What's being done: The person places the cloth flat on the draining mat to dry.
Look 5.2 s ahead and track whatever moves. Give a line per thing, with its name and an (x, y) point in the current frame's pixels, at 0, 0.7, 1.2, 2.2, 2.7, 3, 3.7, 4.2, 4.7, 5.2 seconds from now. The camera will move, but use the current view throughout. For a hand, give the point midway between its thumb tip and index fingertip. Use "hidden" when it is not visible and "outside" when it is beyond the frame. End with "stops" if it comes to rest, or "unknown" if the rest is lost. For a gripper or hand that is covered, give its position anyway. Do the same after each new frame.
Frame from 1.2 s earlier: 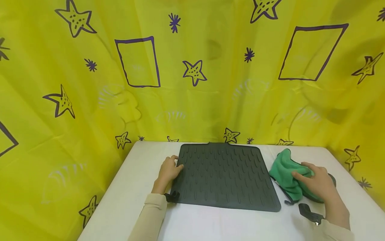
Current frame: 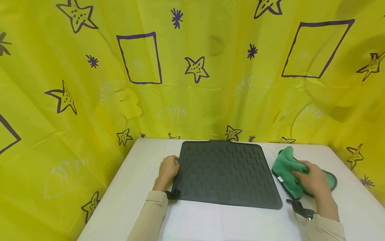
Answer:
green cloth with dark trim: (293, 171) (292, 167) (281, 157) (249, 155) (236, 159) (232, 160) (228, 163) (226, 163) (229, 165) (230, 165)
left hand: (181, 162) (181, 162) (181, 162) (180, 162) (180, 162) (180, 162) (181, 162) (182, 161) (196, 166) (211, 174)
right hand: (299, 167) (303, 157) (294, 150) (262, 149) (248, 151) (244, 152) (233, 162) (230, 166) (248, 159) (254, 169)

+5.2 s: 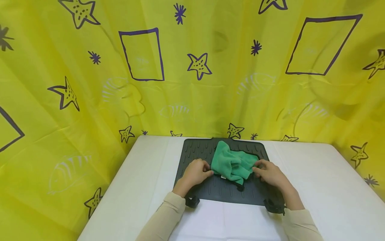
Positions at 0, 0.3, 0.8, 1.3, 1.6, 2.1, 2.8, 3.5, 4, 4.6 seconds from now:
green cloth with dark trim: (232, 163) (232, 163) (232, 162) (234, 167) (234, 167) (238, 167) (242, 168) (245, 171) (241, 169) (233, 173)
left hand: (213, 171) (215, 172) (215, 171) (217, 179) (217, 172) (225, 178) (220, 172) (225, 170) (212, 159) (200, 176)
right hand: (256, 167) (250, 169) (258, 160) (262, 160) (256, 171) (250, 188) (270, 177) (274, 180) (273, 180) (267, 186)

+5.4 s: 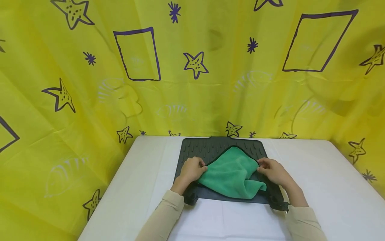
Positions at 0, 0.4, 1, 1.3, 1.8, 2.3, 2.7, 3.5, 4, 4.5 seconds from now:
green cloth with dark trim: (232, 174) (229, 171) (228, 176) (229, 176) (228, 174) (224, 166) (224, 171) (223, 171) (224, 165) (223, 171)
left hand: (208, 167) (201, 163) (201, 168) (205, 166) (203, 160) (194, 154) (194, 160) (196, 157) (193, 155) (193, 158)
right hand: (261, 167) (264, 156) (253, 162) (258, 168) (259, 167) (264, 152) (260, 170) (262, 173) (270, 156) (264, 157)

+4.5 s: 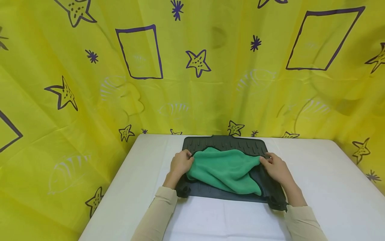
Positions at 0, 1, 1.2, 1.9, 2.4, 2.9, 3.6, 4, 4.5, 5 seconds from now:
green cloth with dark trim: (225, 170) (225, 170) (225, 170) (224, 165) (224, 162) (224, 162) stops
left hand: (195, 157) (197, 157) (199, 155) (196, 145) (198, 145) (201, 141) (198, 141) (195, 150) (194, 166) (194, 170)
right hand: (266, 156) (263, 166) (263, 168) (263, 151) (259, 144) (257, 144) (257, 143) (259, 156) (262, 176) (260, 181)

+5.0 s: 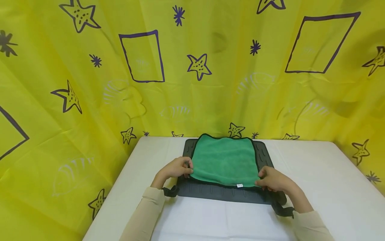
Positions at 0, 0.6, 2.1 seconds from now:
right hand: (261, 182) (268, 178) unknown

